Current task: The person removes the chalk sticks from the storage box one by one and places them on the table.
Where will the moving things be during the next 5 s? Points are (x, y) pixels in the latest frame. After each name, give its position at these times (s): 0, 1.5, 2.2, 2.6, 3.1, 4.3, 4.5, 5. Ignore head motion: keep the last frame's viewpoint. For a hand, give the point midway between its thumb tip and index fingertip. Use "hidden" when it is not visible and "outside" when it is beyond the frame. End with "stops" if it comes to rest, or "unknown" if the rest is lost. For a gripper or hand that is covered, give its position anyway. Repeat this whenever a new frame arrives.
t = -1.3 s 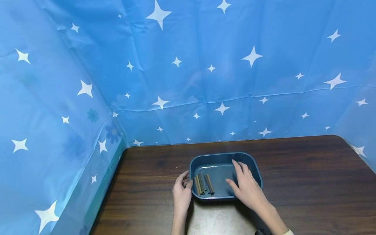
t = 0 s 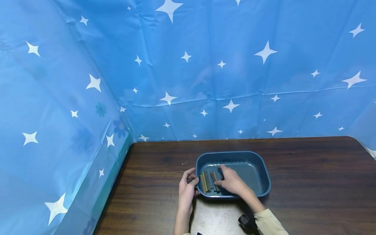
dark gray chalk stick: (214, 180) (218, 179) (241, 171) (255, 171) (272, 169) (284, 181) stops
right hand: (210, 170) (209, 170) (230, 161) (244, 160) (260, 158) (272, 171) stops

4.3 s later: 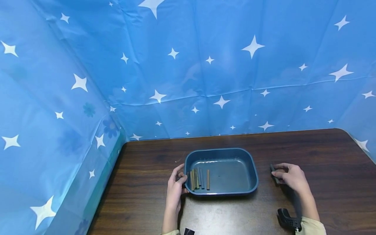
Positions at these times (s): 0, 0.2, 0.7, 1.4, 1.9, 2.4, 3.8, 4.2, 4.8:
right hand: (264, 165) (265, 166) (265, 167) (267, 155) (257, 150) (232, 155) (194, 172) (190, 172) (197, 166)

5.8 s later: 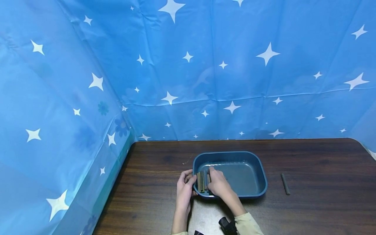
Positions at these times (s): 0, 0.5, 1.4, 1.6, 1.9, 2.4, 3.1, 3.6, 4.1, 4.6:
brown chalk stick: (209, 178) (212, 179) (229, 176) (234, 174) (243, 170) (255, 167) (269, 168) (277, 170) (284, 174) (290, 179)
right hand: (202, 175) (205, 170) (220, 167) (224, 164) (233, 161) (245, 158) (258, 159) (265, 162) (272, 165) (278, 170)

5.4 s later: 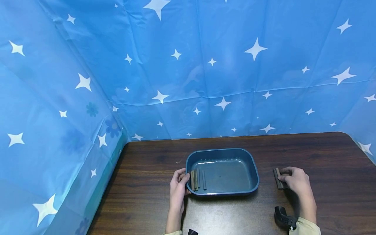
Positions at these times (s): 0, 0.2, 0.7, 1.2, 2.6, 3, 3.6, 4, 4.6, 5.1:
right hand: (271, 170) (271, 169) (272, 167) (274, 166) (246, 147) (228, 152) (206, 163) (200, 167) (196, 169) (195, 172)

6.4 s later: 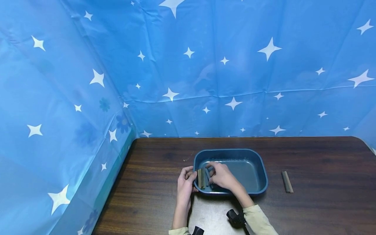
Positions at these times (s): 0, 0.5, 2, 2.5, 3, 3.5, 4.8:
blue-gray chalk stick: (209, 178) (213, 174) (253, 168) (266, 168) (283, 173) (290, 176) (292, 181)
right hand: (202, 170) (206, 165) (243, 158) (256, 157) (271, 161) (277, 165) (280, 170)

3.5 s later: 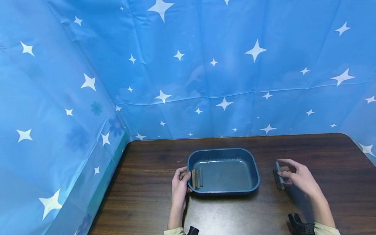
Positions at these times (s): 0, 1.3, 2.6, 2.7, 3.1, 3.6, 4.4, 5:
right hand: (268, 162) (272, 167) (276, 157) (275, 156) (271, 150) (258, 145) (230, 149) (211, 154)

